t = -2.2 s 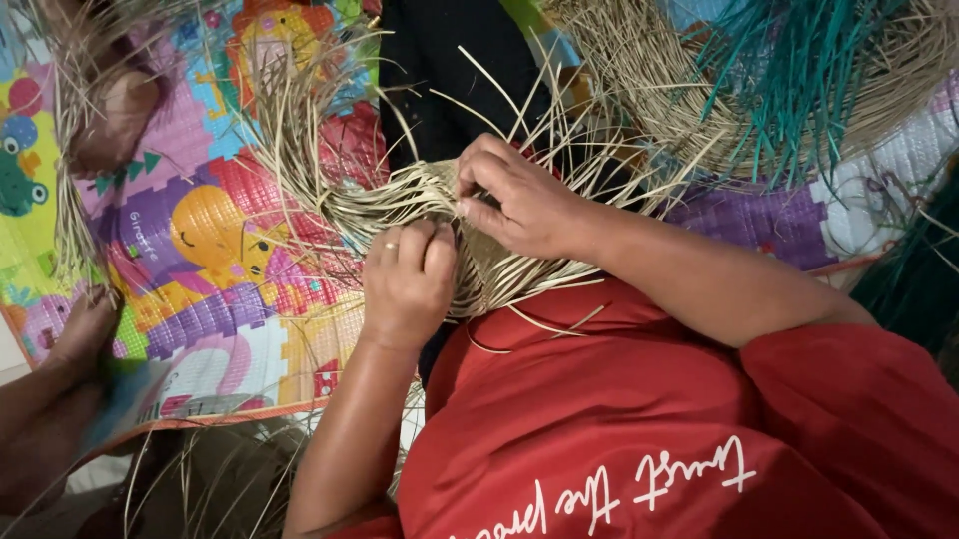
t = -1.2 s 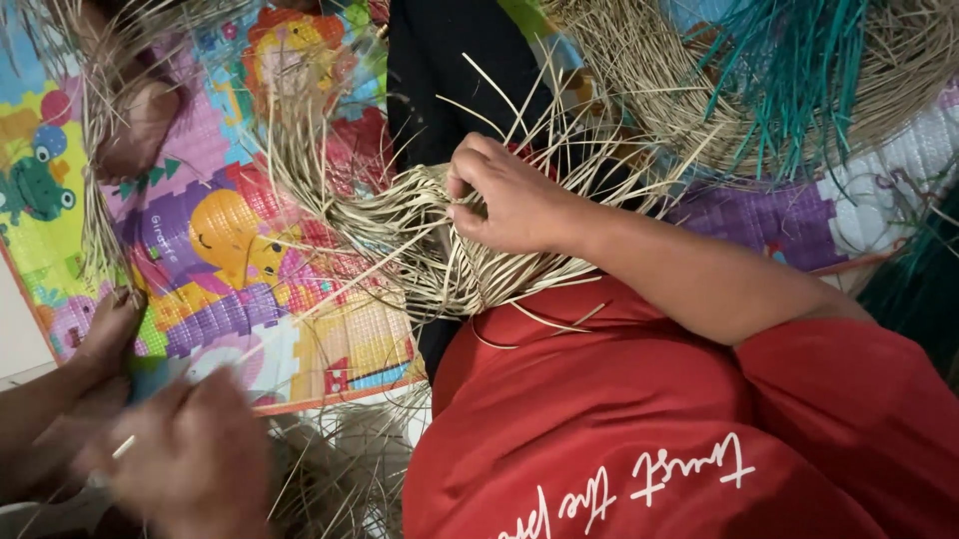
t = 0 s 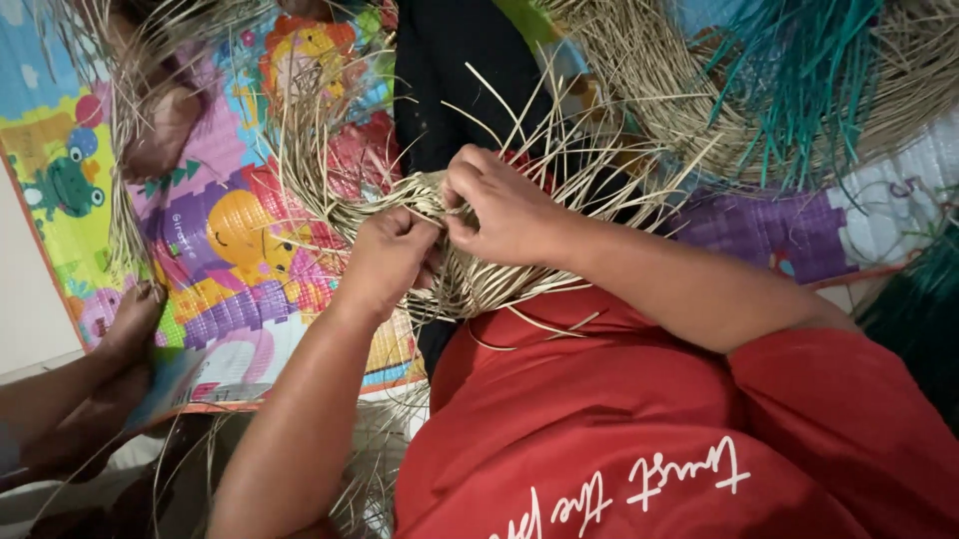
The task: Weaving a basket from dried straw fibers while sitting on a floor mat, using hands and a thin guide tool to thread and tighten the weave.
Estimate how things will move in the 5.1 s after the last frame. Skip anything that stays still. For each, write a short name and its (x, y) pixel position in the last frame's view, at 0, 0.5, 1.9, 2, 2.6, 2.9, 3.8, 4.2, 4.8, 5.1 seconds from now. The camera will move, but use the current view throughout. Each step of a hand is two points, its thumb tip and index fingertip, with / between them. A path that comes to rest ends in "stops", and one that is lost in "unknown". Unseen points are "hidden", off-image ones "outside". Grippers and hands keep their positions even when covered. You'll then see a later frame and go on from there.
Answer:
left hand: (431, 229)/(433, 241) (439, 226)/(435, 234) (368, 403)/(373, 400) (368, 407)/(371, 404) (324, 391)/(316, 389) (415, 281)/(409, 262) (445, 230)/(434, 221) (453, 229)/(447, 221) (455, 233)/(434, 214) (455, 233)/(434, 216)
right hand: (454, 227)/(460, 205) (458, 229)/(460, 207) (460, 215)/(458, 200) (459, 216)/(457, 201) (450, 216)/(455, 204) (449, 227)/(458, 205) (454, 217)/(452, 209) (453, 212)/(449, 212) (465, 214)/(455, 218) (466, 208)/(446, 212)

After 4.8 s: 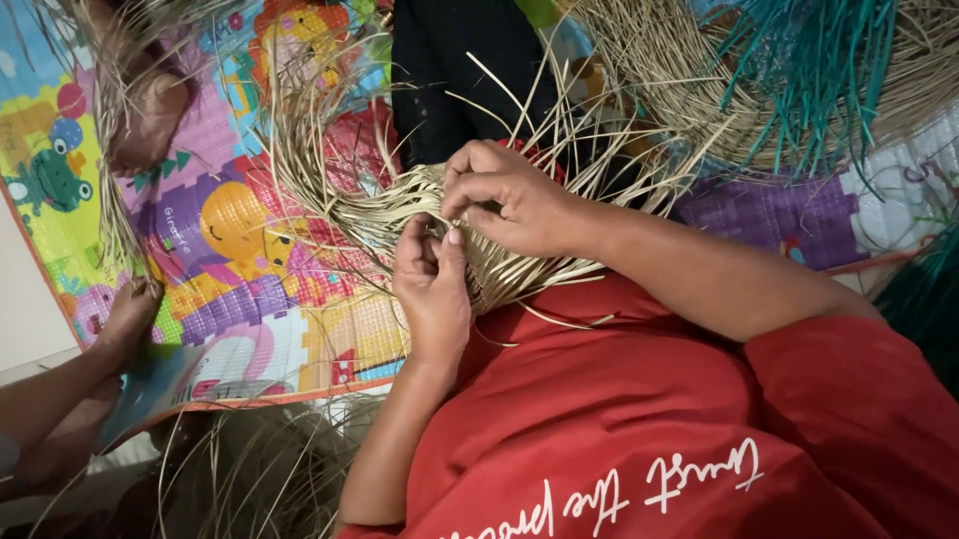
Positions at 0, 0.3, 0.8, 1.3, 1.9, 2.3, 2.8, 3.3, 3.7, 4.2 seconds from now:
partly woven straw basket: (457, 228) (463, 229) (470, 233) (474, 245) (484, 239) (485, 238) (477, 238) (474, 236) (499, 217) (478, 237)
left hand: (454, 233)/(432, 213) (455, 233)/(432, 216) (460, 239)/(441, 224) (465, 241)/(447, 234) (462, 239)/(443, 230) (463, 240)/(446, 235) (450, 226)/(442, 235) (446, 224)/(431, 229) (450, 222)/(434, 221) (453, 220)/(446, 218)
right hand: (464, 213)/(454, 217) (465, 207)/(444, 212) (462, 200)/(449, 205) (437, 225)/(460, 214) (454, 220)/(459, 218) (459, 224)/(459, 224) (438, 221)/(446, 218) (418, 208)/(421, 206) (467, 168)/(467, 151) (449, 221)/(444, 213)

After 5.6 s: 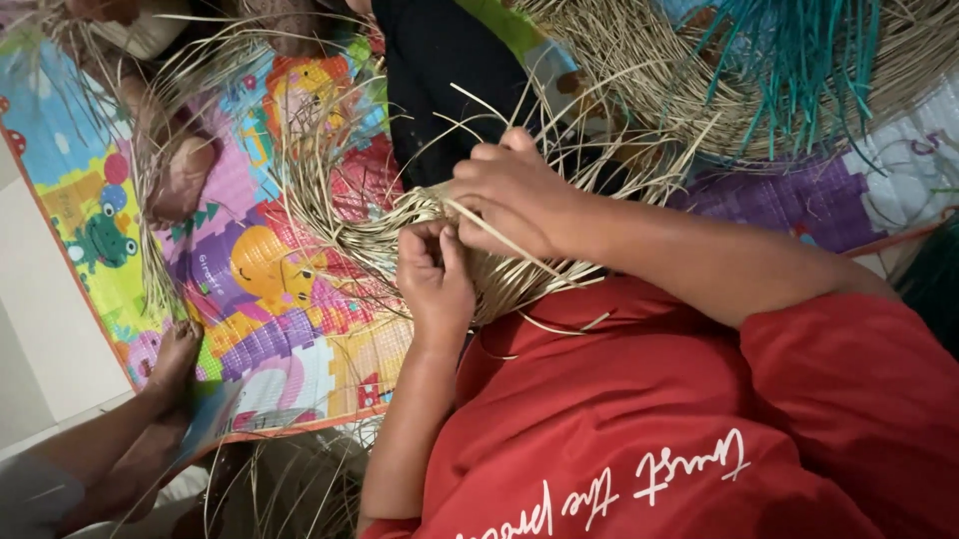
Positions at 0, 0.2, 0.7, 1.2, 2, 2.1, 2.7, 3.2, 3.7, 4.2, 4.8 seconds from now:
partly woven straw basket: (468, 252) (478, 230) (472, 231) (474, 228) (478, 231) (472, 230) (474, 232) (485, 225) (489, 226) (486, 221) (474, 226)
left hand: (444, 230)/(447, 230) (445, 231)/(443, 233) (450, 231)/(448, 236) (450, 231)/(448, 233) (445, 230)/(426, 222) (410, 212)/(408, 220) (384, 190)/(398, 199) (422, 223)/(430, 210) (439, 228)/(439, 206) (370, 346)/(358, 348) (431, 316)/(405, 307)
right hand: (458, 219)/(472, 212) (500, 168)/(508, 173) (735, 46)/(747, 43) (482, 143)/(486, 138) (471, 184)/(491, 176) (472, 185)/(489, 178) (483, 188)/(501, 184) (503, 211)/(502, 186) (504, 209)/(502, 187) (506, 190)/(504, 174) (503, 192)/(496, 179)

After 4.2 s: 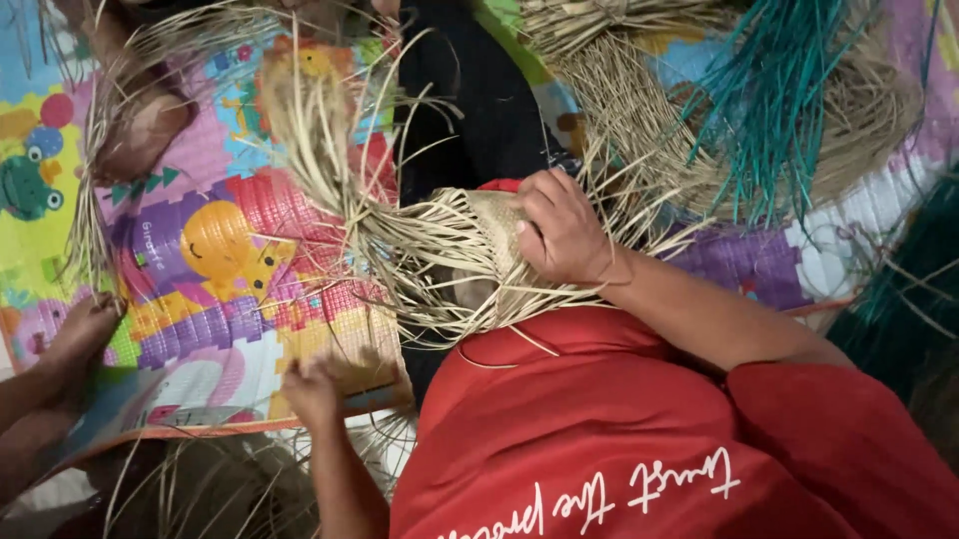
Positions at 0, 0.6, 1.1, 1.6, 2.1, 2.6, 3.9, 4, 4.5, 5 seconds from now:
left hand: (312, 359)/(297, 360) (382, 334)/(355, 321) (379, 335)/(350, 322) (390, 335)/(352, 320) (383, 340)/(352, 319) (393, 335)/(353, 316) (203, 332)/(228, 343) (208, 335)/(229, 361) (464, 319)/(447, 308) (488, 287)/(481, 273)

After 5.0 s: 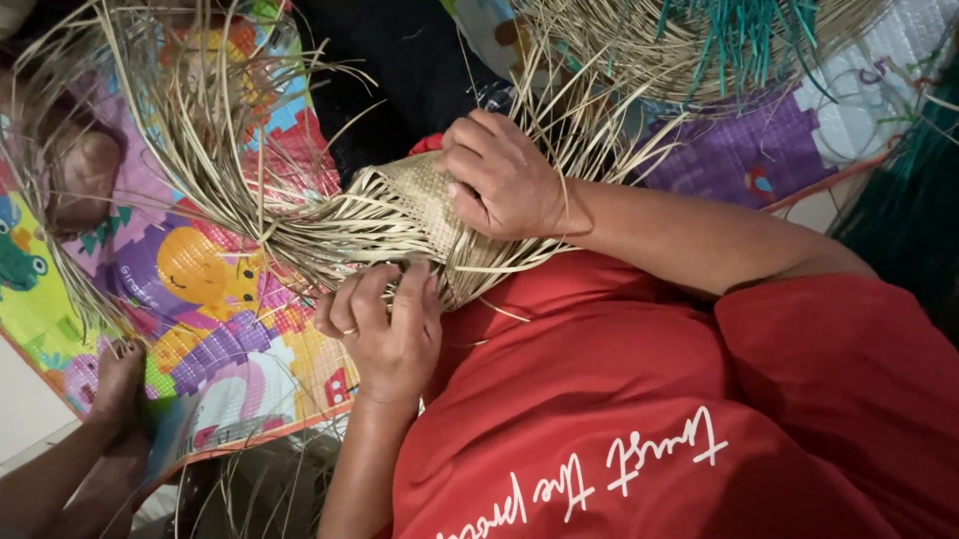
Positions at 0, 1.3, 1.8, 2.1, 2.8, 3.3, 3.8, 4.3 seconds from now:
partly woven straw basket: (427, 217) (424, 215) (418, 223) (424, 217) (421, 226) (408, 228) stops
right hand: (447, 185)/(444, 171) (457, 181)/(441, 169) (445, 189)/(436, 174) (445, 189)/(442, 172) (443, 182)/(437, 174) (428, 264)/(429, 252) (421, 263)/(420, 258) (431, 275)/(431, 265)

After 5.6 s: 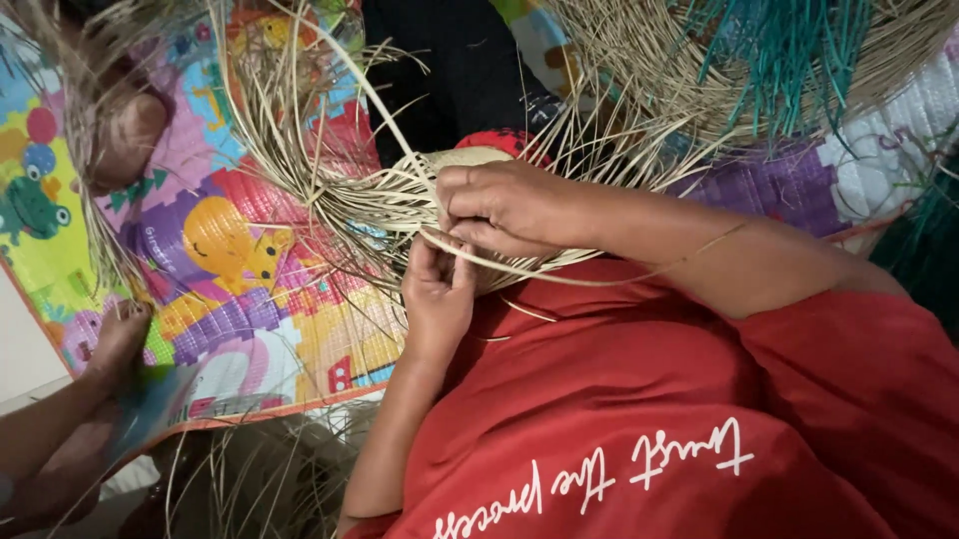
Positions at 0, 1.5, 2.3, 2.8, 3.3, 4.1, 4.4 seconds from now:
left hand: (463, 247)/(451, 249) (467, 249)/(462, 251) (454, 248)/(444, 249) (452, 252)/(445, 252) (434, 254)/(437, 237) (427, 261)/(428, 255) (436, 260)/(427, 251)
right hand: (449, 236)/(467, 234) (486, 229)/(500, 222) (689, 42)/(691, 63) (466, 239)/(463, 230) stops

